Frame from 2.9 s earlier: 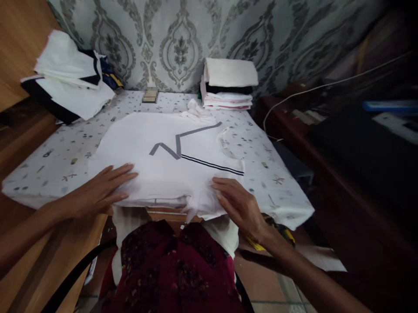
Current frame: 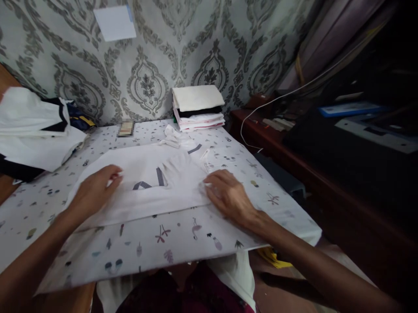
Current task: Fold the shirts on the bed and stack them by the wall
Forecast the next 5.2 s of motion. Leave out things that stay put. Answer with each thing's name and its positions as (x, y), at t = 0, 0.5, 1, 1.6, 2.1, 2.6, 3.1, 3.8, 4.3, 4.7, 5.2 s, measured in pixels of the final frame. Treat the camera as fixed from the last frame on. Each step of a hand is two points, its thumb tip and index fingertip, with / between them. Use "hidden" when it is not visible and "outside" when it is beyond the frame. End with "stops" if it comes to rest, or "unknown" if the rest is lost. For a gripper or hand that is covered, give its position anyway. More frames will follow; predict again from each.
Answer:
left hand: (120, 177)/(121, 175) (174, 163)/(171, 164) (167, 162)/(169, 156) (160, 166)/(164, 163) (157, 185)/(159, 172) (109, 187)/(109, 176) (151, 147)/(154, 140) (162, 143)/(161, 144) (141, 154)/(141, 150) (179, 150)/(177, 141) (167, 173)/(169, 178)
right hand: (208, 187)/(202, 186) (191, 163)/(194, 160) (193, 157)/(190, 152) (177, 170)/(175, 160) (174, 173)/(173, 161) (180, 163)/(177, 157) (180, 132)/(171, 128) (175, 128)/(178, 128) (192, 150)/(199, 149) (183, 138)/(191, 137) (208, 147)/(206, 148)

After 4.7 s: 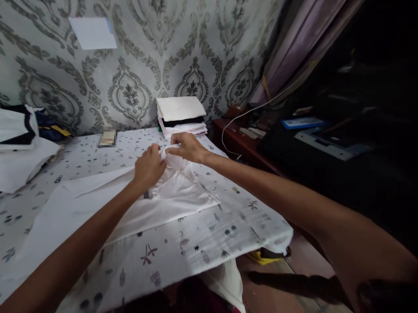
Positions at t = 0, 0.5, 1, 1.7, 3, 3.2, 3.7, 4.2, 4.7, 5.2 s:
white shirt with dark stripes: (132, 202) (134, 205) (134, 199) (128, 200) (139, 198) (137, 200) (133, 203) (138, 202) (146, 204) (140, 200)
left hand: (164, 161)/(161, 152) (152, 187)/(155, 191) (176, 188)/(180, 185) (85, 193)/(91, 190) (147, 192)/(151, 184) (147, 186)/(144, 184) (138, 188)/(135, 189) (183, 197)/(180, 180) (197, 195)/(199, 196) (190, 195)/(192, 182)
right hand: (168, 150)/(175, 149) (192, 157)/(190, 158) (189, 156)/(185, 156) (166, 201)/(163, 194) (180, 163)/(173, 160) (178, 182)/(172, 179) (180, 193)/(175, 185) (202, 165)/(200, 166) (212, 199)/(217, 201) (215, 202)/(222, 208)

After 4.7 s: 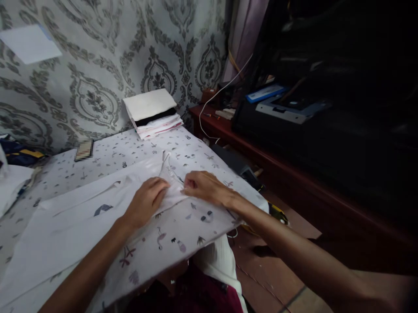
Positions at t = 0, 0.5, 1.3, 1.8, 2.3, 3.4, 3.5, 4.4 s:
white shirt with dark stripes: (112, 209) (110, 206) (104, 213) (111, 207) (84, 208) (75, 221) (75, 222) (79, 221)
left hand: (165, 189)/(171, 189) (159, 190)/(163, 177) (141, 167)/(145, 164) (161, 155)/(164, 152) (99, 160)/(94, 157) (69, 192)/(76, 179) (81, 192)/(91, 180) (67, 242)/(70, 242)
right hand: (183, 189)/(189, 190) (188, 192)/(195, 195) (188, 190)/(195, 193) (191, 190)/(195, 191) (106, 220)/(102, 221) (68, 257)/(72, 254) (78, 221)/(80, 225) (107, 189)/(112, 177)

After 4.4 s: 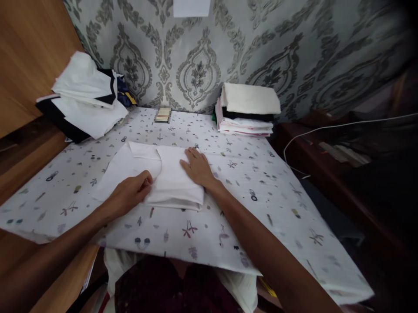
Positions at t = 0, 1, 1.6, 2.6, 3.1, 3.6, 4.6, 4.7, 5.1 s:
white shirt with dark stripes: (155, 174) (156, 176) (137, 174) (121, 171) (129, 172) (123, 172) (128, 175) (127, 175) (122, 172)
left hand: (150, 188)/(150, 188) (191, 170)/(184, 155) (135, 134)/(150, 147) (110, 156)/(107, 144) (147, 178)/(150, 162) (140, 195)/(148, 182) (133, 144)/(138, 141) (136, 146)/(139, 144) (135, 148)/(137, 145)
right hand: (181, 161)/(185, 151) (189, 175)/(192, 167) (142, 155)/(147, 140) (120, 194)/(116, 183) (148, 139)/(149, 137) (153, 143)/(151, 141) (150, 174)/(161, 166) (144, 177)/(155, 172) (118, 188)/(126, 183)

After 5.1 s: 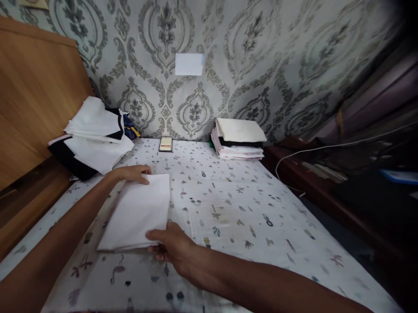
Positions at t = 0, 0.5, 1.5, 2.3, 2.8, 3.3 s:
white shirt with dark stripes: (140, 211) (191, 212) (193, 213) (198, 214) (197, 214) (205, 222)
left hand: (149, 183)/(148, 178) (167, 199)/(163, 200) (185, 206)/(176, 189) (196, 215)/(191, 199) (173, 194)/(166, 181) (182, 202)/(173, 199)
right hand: (144, 234)/(147, 225) (218, 196)/(221, 195) (200, 197)/(199, 186) (201, 208)/(198, 196) (218, 195)/(223, 186) (229, 208)/(229, 198)

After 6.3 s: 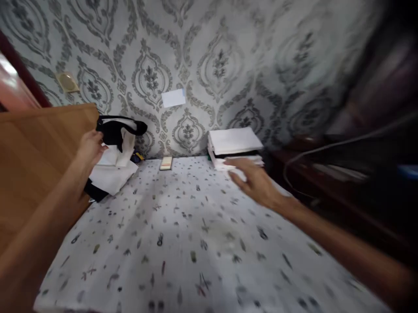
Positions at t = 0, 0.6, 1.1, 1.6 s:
white shirt with black sleeves: (118, 135) (206, 235) (265, 237) (177, 258)
left hand: (108, 135)/(108, 134) (186, 261)/(188, 244) (104, 217)/(111, 205) (134, 200)/(136, 195)
right hand: (229, 172)/(221, 163) (232, 292)/(239, 301) unknown

